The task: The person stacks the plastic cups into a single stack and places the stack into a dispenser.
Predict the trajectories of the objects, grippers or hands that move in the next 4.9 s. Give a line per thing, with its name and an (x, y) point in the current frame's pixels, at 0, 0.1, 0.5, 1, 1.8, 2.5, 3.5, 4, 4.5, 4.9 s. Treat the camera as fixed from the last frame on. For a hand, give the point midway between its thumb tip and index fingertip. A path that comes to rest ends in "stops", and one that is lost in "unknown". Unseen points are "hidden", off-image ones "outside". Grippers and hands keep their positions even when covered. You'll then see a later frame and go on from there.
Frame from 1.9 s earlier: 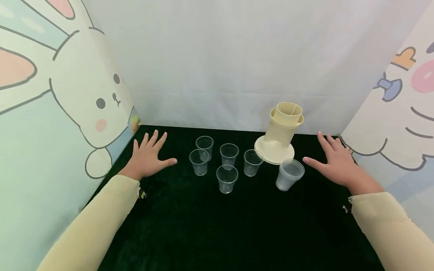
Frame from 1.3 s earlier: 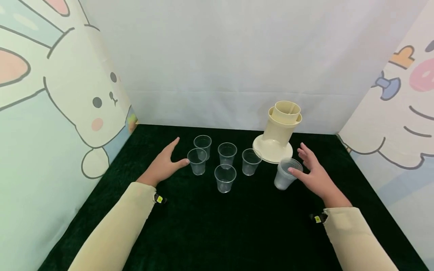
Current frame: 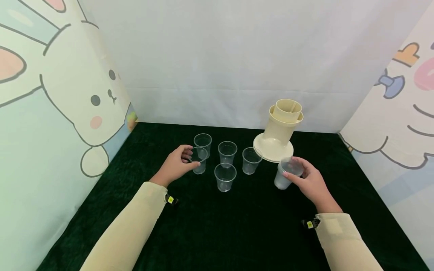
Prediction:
clear plastic cup: (198, 160) (198, 160) (198, 161) (201, 157) (231, 142) (277, 143) (299, 151) (294, 161) (291, 167) (290, 170)
left hand: (195, 155) (195, 156) (195, 155) (197, 151) (230, 136) (281, 136) (302, 144) (299, 156) (295, 164) (294, 164)

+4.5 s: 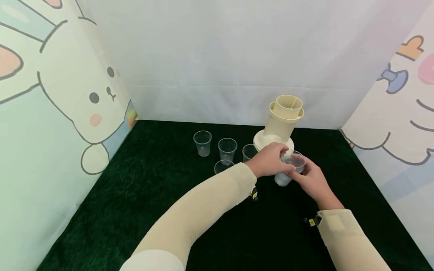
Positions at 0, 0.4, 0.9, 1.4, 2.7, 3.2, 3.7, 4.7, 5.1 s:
clear plastic cup: (223, 166) (223, 166) (223, 166) (223, 166) (223, 166) (223, 166) (226, 173) (244, 166) (268, 164)
left hand: (295, 162) (294, 161) (292, 162) (291, 160) (215, 158) (223, 166) (226, 168) (248, 162) (274, 160)

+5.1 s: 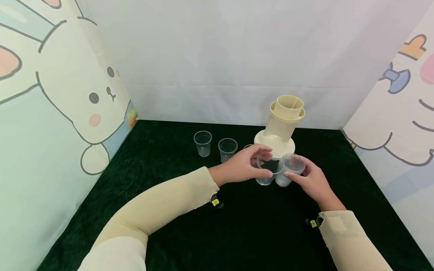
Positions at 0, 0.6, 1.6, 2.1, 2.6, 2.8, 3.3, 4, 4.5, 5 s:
clear plastic cup: (268, 167) (288, 148) (295, 151) (290, 161) (289, 168) (289, 169) hidden hidden hidden hidden
left hand: (274, 161) (297, 140) (304, 142) (299, 153) (295, 159) (296, 159) (293, 150) (244, 124) (208, 120) (201, 127)

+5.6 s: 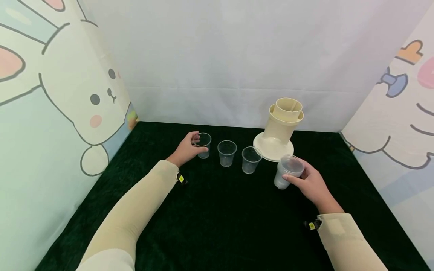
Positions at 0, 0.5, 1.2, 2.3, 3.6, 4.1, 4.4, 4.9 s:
clear plastic cup: (203, 145) (203, 146) (206, 137) (256, 134) (298, 152) (292, 162) (291, 168) (290, 171)
left hand: (203, 140) (203, 140) (206, 130) (262, 128) (303, 146) (298, 156) (297, 159) (295, 162)

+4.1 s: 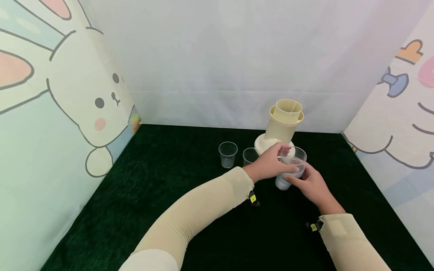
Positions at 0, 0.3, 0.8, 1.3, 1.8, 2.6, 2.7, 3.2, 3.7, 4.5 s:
left hand: (298, 157) (297, 159) (295, 162) (289, 154) (265, 135) (230, 130) (228, 133) (227, 142) (228, 147) (227, 147)

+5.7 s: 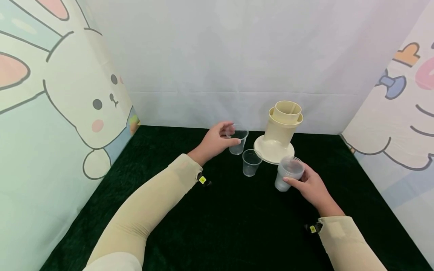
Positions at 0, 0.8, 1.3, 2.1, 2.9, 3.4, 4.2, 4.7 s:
clear plastic cup: (237, 140) (280, 140) (302, 143) (299, 156) (294, 167) (289, 170) hidden hidden
left hand: (239, 129) (283, 128) (307, 135) (306, 149) (300, 159) (296, 164) (283, 145) (267, 132)

